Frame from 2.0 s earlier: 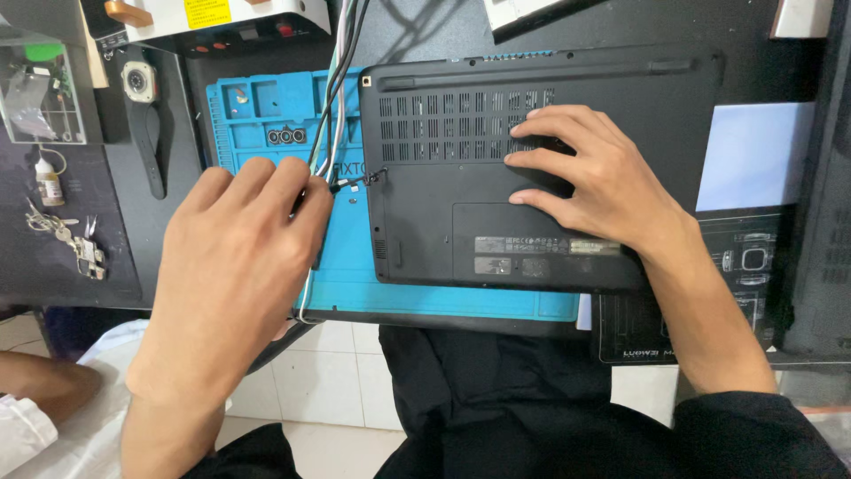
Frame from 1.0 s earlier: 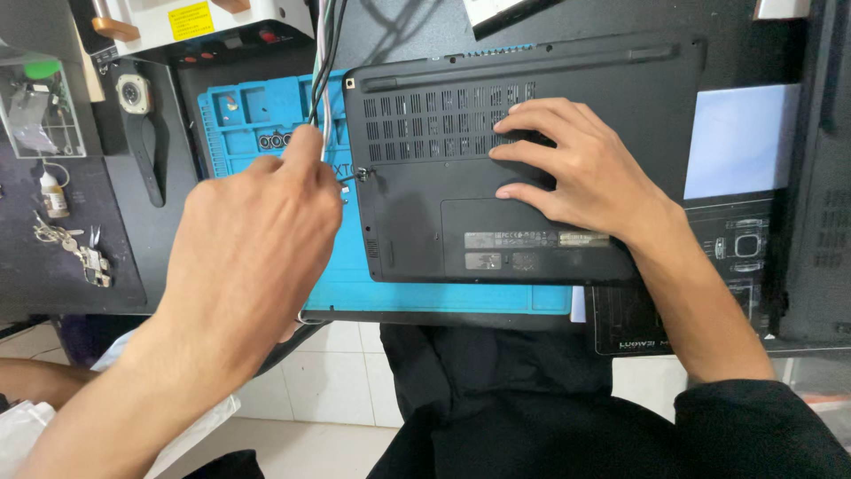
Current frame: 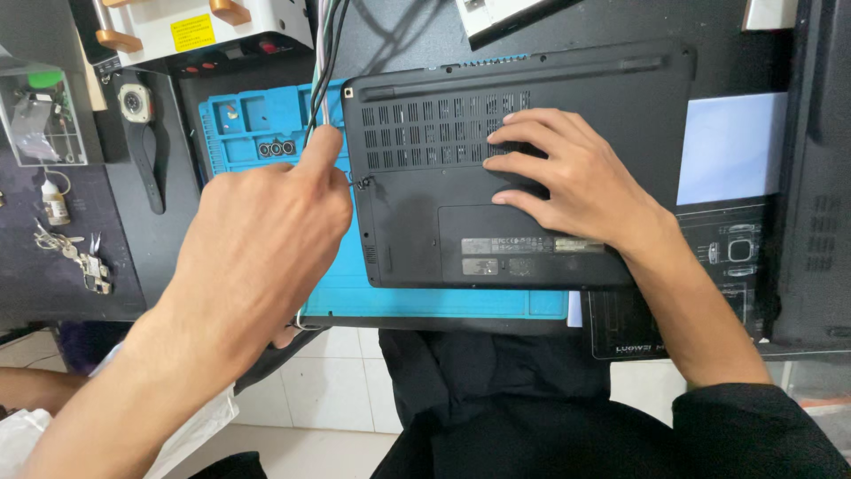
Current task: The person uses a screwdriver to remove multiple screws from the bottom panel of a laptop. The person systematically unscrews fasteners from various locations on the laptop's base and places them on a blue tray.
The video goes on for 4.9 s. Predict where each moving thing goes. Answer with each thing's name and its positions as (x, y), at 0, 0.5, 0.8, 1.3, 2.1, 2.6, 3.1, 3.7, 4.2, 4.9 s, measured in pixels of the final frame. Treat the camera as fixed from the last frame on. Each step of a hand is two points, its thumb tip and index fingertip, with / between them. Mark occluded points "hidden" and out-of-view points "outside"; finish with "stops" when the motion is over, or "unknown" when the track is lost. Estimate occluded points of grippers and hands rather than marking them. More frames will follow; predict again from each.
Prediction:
black-handled screwdriver with screws clinging to its shaft: (351, 184) (356, 180) (350, 185) (323, 181) (453, 123) (461, 136) (457, 139) (460, 138) (471, 139) (472, 135)
left hand: (279, 253)/(290, 213) (303, 223)/(302, 205) (298, 227)/(296, 207) (296, 188)/(293, 179) (432, 133)/(429, 104) (443, 147)/(439, 121) (439, 152)/(435, 123) (440, 145)/(441, 121) (452, 150)/(448, 125) (451, 143)/(447, 125)
right hand: (503, 203)/(492, 168) (499, 201)/(488, 170) (499, 202)/(488, 171) (498, 201)/(487, 166) (549, 134)/(554, 117) (546, 139)/(548, 120) (543, 146)/(548, 125) (538, 155)/(547, 132) (540, 154)/(543, 139) (544, 146)/(552, 131)

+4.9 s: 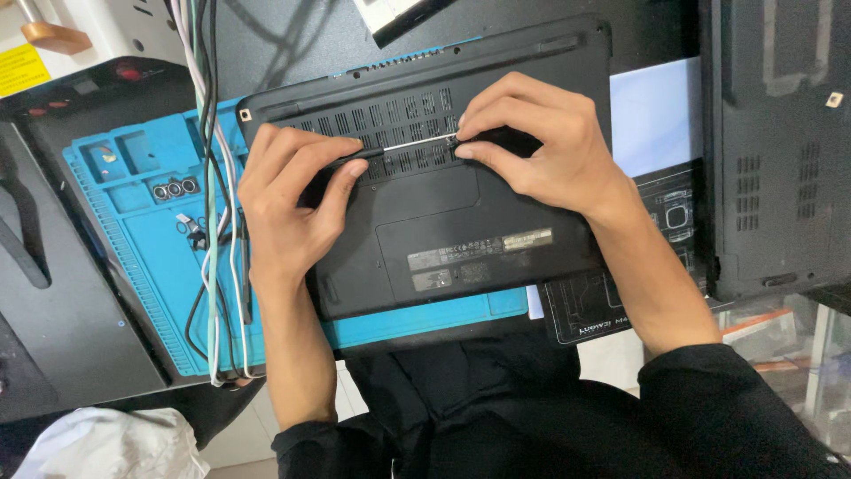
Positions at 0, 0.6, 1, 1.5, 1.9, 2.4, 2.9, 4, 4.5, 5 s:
black-handled screwdriver with screws clinging to its shaft: (382, 150) (363, 147) (349, 141) (370, 156) (383, 163) (384, 170) (385, 172) (389, 176) (352, 163) (351, 164)
left hand: (361, 162)/(350, 145) (341, 158)/(329, 146) (325, 155)/(312, 146) (348, 166)/(337, 150) (365, 169)/(352, 156) (362, 170)/(349, 165) (362, 170)/(348, 173) (367, 171)/(350, 181) (322, 155)/(312, 167) (319, 159)/(308, 171)
right hand: (462, 149)/(467, 133) (485, 132)/(485, 113) (509, 103)/(499, 92) (460, 162)/(455, 124) (465, 164)/(458, 140) (462, 165)/(456, 144) (460, 168)/(456, 144) (470, 143)/(475, 140) (480, 124)/(486, 117) (476, 124)/(489, 119)

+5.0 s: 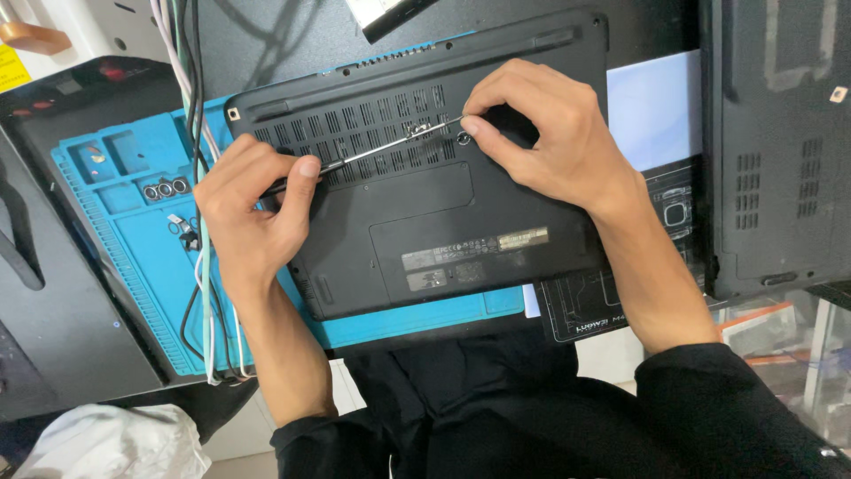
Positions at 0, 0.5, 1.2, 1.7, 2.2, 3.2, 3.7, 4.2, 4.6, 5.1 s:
black-handled screwdriver with screws clinging to its shaft: (343, 162) (341, 163) (342, 165) (320, 195) (310, 294) (384, 349) (389, 348) (402, 339) (405, 345) (407, 338)
left hand: (310, 158)/(299, 170) (311, 159)/(297, 172) (322, 167)/(303, 173) (314, 209)/(275, 197) (279, 333)/(234, 326) (340, 412)/(352, 392) (353, 393)/(351, 402) (370, 403)/(361, 399) (382, 397)/(371, 390) (377, 394)/(366, 390)
right hand: (470, 121)/(484, 116) (473, 122)/(481, 115) (471, 125)/(475, 125) (451, 151)/(451, 146) (399, 238)/(402, 227) (404, 282)/(381, 256) stops

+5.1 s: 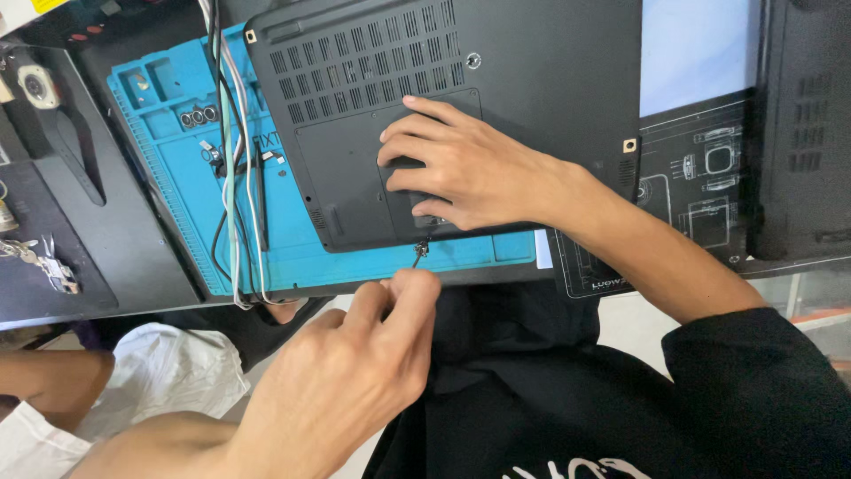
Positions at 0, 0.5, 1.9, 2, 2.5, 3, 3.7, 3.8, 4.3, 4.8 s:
black-handled screwdriver with screws clinging to its shaft: (414, 267) (412, 270) (411, 259) (413, 253) (395, 271) (404, 269) (401, 275) (412, 273) (416, 267) (419, 258)
left hand: (381, 317)/(370, 311) (383, 319)/(365, 319) (366, 316)/(362, 303) (364, 309)/(366, 284) (350, 313)/(349, 312) (370, 312)/(360, 319) (399, 299)/(355, 319) (382, 325)/(367, 321) (395, 318)/(396, 309) (392, 313)/(386, 310)

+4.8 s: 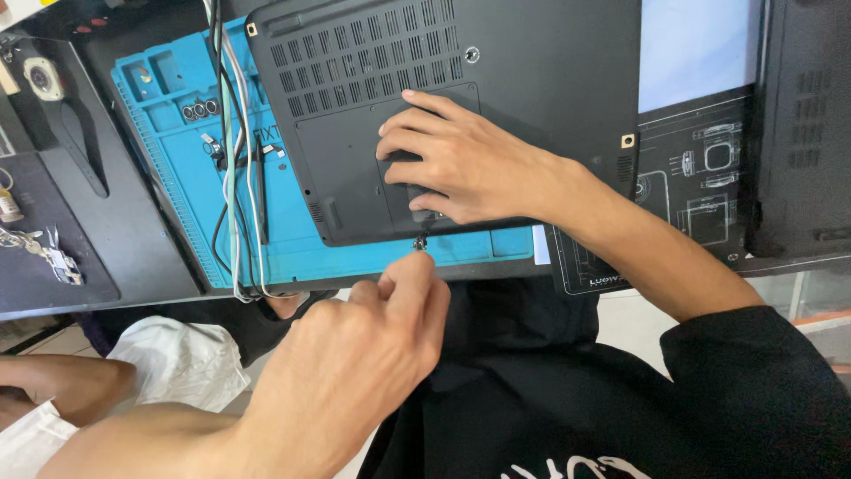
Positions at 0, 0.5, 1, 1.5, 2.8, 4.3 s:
black-handled screwdriver with screws clinging to its shaft: (418, 250) (421, 253) (421, 250) (416, 255) (318, 230) (332, 229)
left hand: (391, 305)/(384, 302) (381, 312)/(372, 312) (382, 310)/(368, 306) (381, 312)/(373, 304) (301, 268)/(258, 280) (301, 238)/(292, 253)
right hand: (420, 210)/(395, 182) (421, 210)/(396, 181) (422, 211)/(395, 183) (421, 211)/(396, 180) (409, 172)/(389, 168) (413, 193)/(402, 169)

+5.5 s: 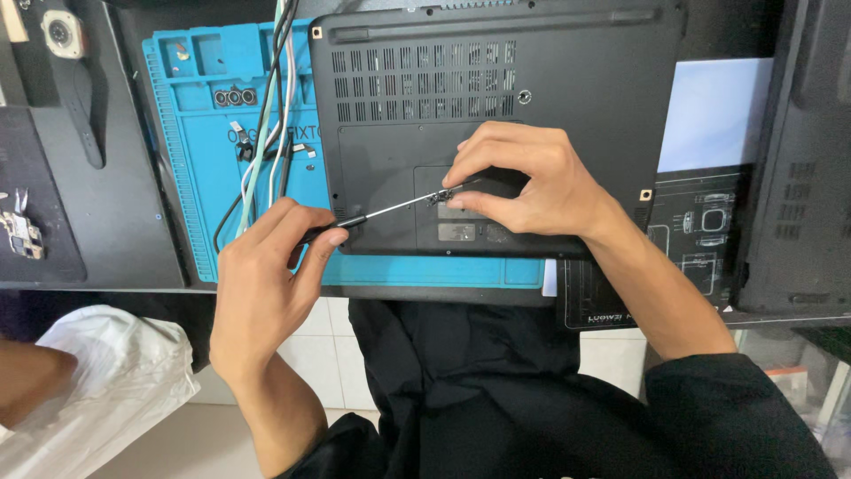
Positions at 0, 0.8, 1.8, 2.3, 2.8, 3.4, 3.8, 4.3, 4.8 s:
black-handled screwdriver with screws clinging to its shaft: (366, 218) (370, 216) (379, 220) (348, 206) (336, 210) (341, 212) (330, 231) (263, 294) (271, 288)
left hand: (341, 230)/(327, 220) (347, 227)/(331, 219) (359, 231)/(346, 220) (320, 217)/(313, 213) (306, 216)/(302, 222) (319, 226)/(299, 223) (311, 249)/(291, 242) (252, 313)/(214, 337) (270, 308)/(236, 319)
right hand: (455, 204)/(454, 180) (455, 202)/(451, 187) (460, 171)/(455, 166) (462, 163)/(457, 155) (460, 156)/(458, 146) (459, 153)/(459, 146) (449, 180)/(440, 161) (447, 196)/(432, 174) (446, 195)/(431, 175)

